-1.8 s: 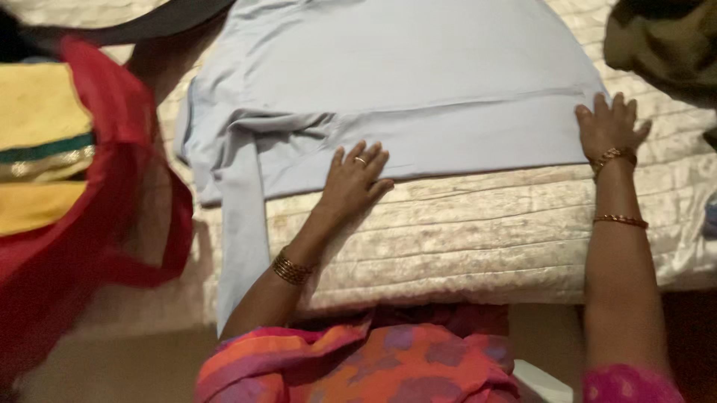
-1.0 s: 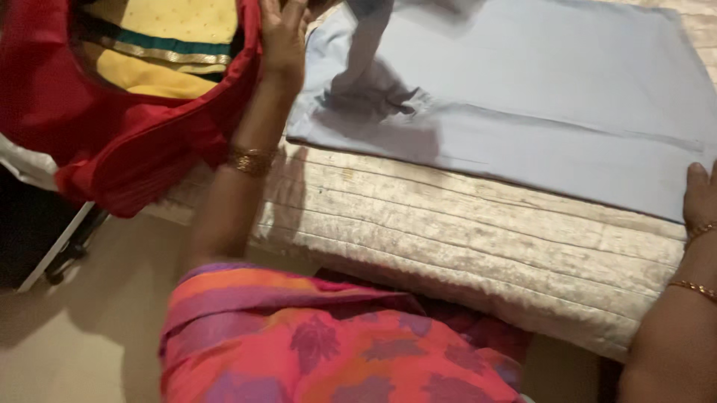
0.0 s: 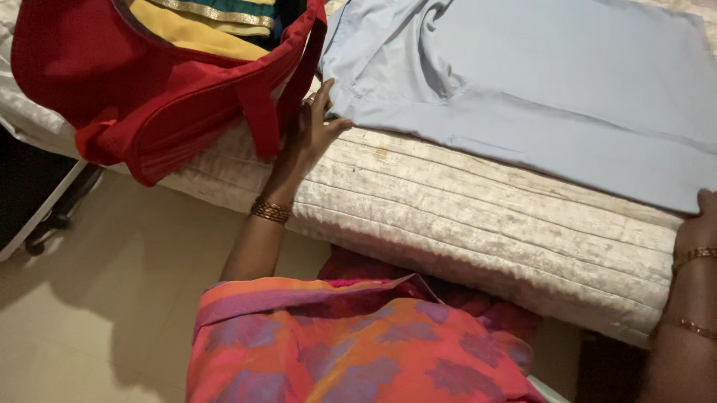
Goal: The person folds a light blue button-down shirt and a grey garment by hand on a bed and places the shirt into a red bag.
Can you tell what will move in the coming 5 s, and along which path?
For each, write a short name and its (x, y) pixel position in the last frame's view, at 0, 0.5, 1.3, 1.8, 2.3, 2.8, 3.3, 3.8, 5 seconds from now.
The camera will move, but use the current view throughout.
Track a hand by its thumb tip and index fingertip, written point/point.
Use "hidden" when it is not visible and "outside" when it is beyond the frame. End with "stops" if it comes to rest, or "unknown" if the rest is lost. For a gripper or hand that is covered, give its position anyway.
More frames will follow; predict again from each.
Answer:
light blue button-down shirt: (521, 87) (518, 96) (532, 128) (516, 125) (525, 123) (536, 125) (530, 126) (532, 129) (517, 121)
left hand: (349, 124)/(327, 82) (332, 153)/(315, 109) (508, 213)/(515, 174) (523, 197)/(527, 161) (524, 197)/(527, 161) (512, 203)/(512, 165) (383, 184)/(352, 152) (417, 112)/(404, 80) (408, 56)/(400, 51)
right hand: (705, 206)/(690, 194) outside (524, 202)/(531, 185) (682, 180)/(701, 163) (572, 179)/(602, 141) (594, 175)/(624, 155) (598, 183)/(629, 166) (594, 187)/(625, 171) (485, 59)/(492, 37)

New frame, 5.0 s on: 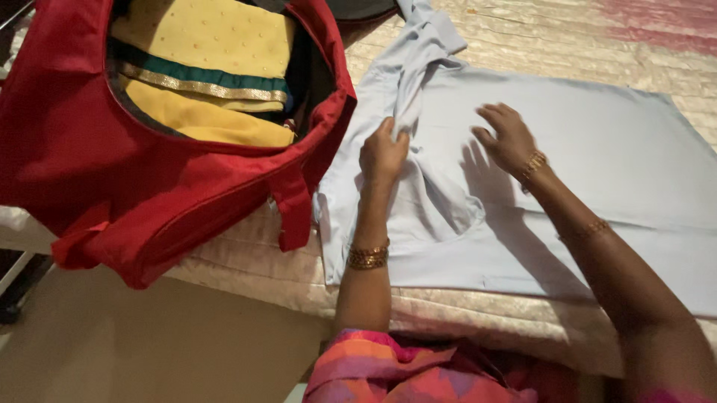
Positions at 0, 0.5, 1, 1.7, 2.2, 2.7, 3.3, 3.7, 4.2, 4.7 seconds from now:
light blue button-down shirt: (515, 190) (513, 194) (512, 185) (502, 187) (534, 192) (531, 202) (529, 197) (528, 196) (545, 196) (541, 197)
left hand: (405, 131)/(395, 125) (441, 173)/(453, 163) (394, 145)/(387, 135) (401, 142)/(394, 132) (377, 216)/(389, 185) (343, 241)/(357, 222) (359, 274)/(375, 271) (355, 286)/(373, 262) (627, 305)/(618, 254) (457, 220)/(433, 184)
right hand: (475, 131)/(479, 112) (463, 56)/(467, 43) (661, 60)/(662, 58) (587, 97)/(586, 84) outside outside outside outside (647, 246)/(671, 231) (642, 245)/(661, 232)

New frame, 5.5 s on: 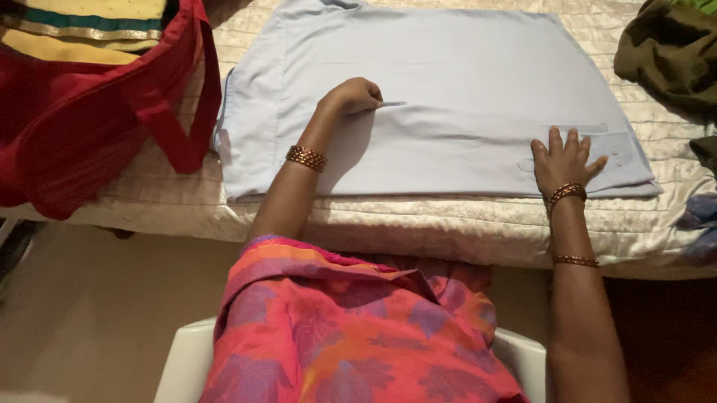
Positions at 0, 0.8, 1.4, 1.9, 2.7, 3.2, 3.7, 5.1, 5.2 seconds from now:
light blue button-down shirt: (437, 106) (436, 116) (425, 111) (425, 109) (428, 115) (424, 110) (426, 117) (432, 112) (429, 111)
left hand: (379, 107)/(378, 105) (376, 105)/(382, 85) (408, 137)/(399, 107) (378, 133)/(362, 103) (378, 132)/(367, 107) (483, 167)/(486, 136) (405, 141)/(389, 112) (379, 130)/(365, 105) (378, 131)/(363, 105)
right hand: (536, 143)/(555, 132) (542, 152)/(560, 138) (532, 146)/(552, 130) (537, 137)/(558, 121) (547, 145)/(563, 136) (547, 147)/(562, 137) (550, 150)/(564, 139) (553, 135)/(569, 123) (552, 133)/(568, 121)

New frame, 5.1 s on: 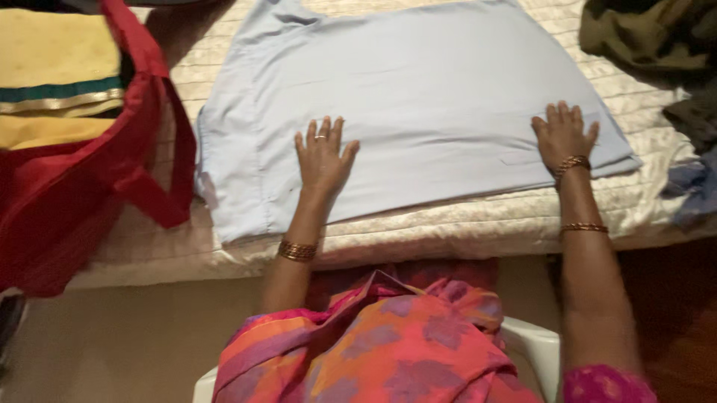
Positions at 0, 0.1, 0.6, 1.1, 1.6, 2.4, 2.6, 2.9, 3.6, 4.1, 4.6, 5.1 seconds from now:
light blue button-down shirt: (409, 114) (407, 114) (416, 119) (409, 135) (405, 144) (404, 145) (403, 145) (402, 144) (412, 140) stops
left hand: (357, 143)/(339, 118) (356, 143)/(337, 118) (429, 107)/(402, 86) (387, 75)/(368, 52) (371, 45)/(357, 28) (322, 33)/(317, 31) (322, 19)/(322, 19) (337, 34)/(323, 9) (339, 71)/(345, 68) (362, 120)/(368, 115) (361, 135)/(367, 132) (383, 141)/(366, 138)
right hand: (535, 121)/(550, 106) (533, 120)/(549, 104) (453, 123)/(453, 103) (453, 67)/(460, 49) (459, 25)/(471, 8) (484, 21)/outside (482, 21)/(482, 15) (488, 19)/(488, 14) (541, 50)/(536, 46) (570, 88)/(564, 85) (576, 94)/(569, 96) (575, 123)/(562, 120)

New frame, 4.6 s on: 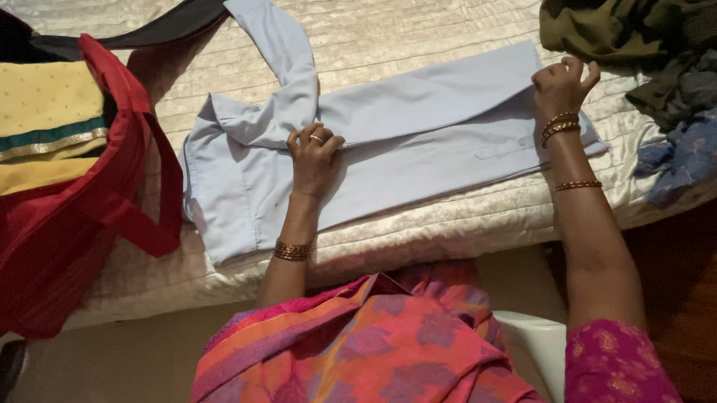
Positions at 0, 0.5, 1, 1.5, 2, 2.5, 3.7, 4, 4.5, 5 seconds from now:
light blue button-down shirt: (392, 148) (394, 149) (391, 151) (387, 153) (387, 153) (391, 144) (371, 142) (382, 146) (365, 139) (388, 147)
left hand: (337, 148)/(342, 144) (360, 150)/(343, 150) (413, 148)/(405, 120) (410, 147)/(410, 124) (412, 150)/(412, 126) (361, 137)/(363, 125) (204, 127)/(226, 120) (206, 123)/(231, 119) (197, 121)/(234, 117) (210, 116)/(224, 121)
right hand: (542, 83)/(537, 86) (546, 112)/(534, 110) (474, 100)/(469, 76) (471, 64)/(481, 47) (455, 76)/(461, 59) (479, 64)/(492, 54) (270, 51)/(269, 47) (305, 68)/(320, 62) (311, 205)/(300, 209) (357, 116)/(354, 103)

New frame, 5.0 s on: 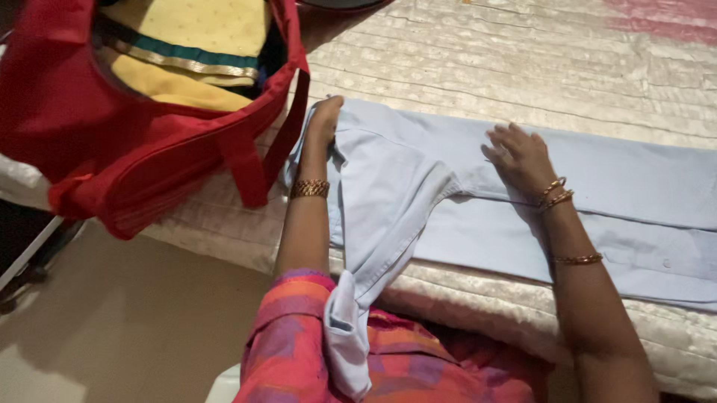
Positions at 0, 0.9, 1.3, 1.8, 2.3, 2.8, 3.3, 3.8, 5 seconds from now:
light blue button-down shirt: (504, 199) (496, 194) (484, 185) (493, 188) (489, 191) (483, 194) (490, 190) (495, 187) (495, 183)
left hand: (341, 93)/(348, 101) (348, 97)/(340, 88) (363, 89)/(352, 81) (375, 128)/(357, 104) (373, 131)/(354, 108) (373, 130)/(353, 107) (374, 130)/(354, 106) (369, 118)/(355, 100) (350, 258)/(330, 222)
right hand: (491, 157)/(492, 141) (367, 128)/(381, 106) (335, 134)/(342, 99) (438, 133)/(453, 108) (623, 134)/(651, 123) (655, 134)/(689, 129) (580, 172)/(593, 151) (651, 178)/(674, 172) (542, 232)/(556, 208)

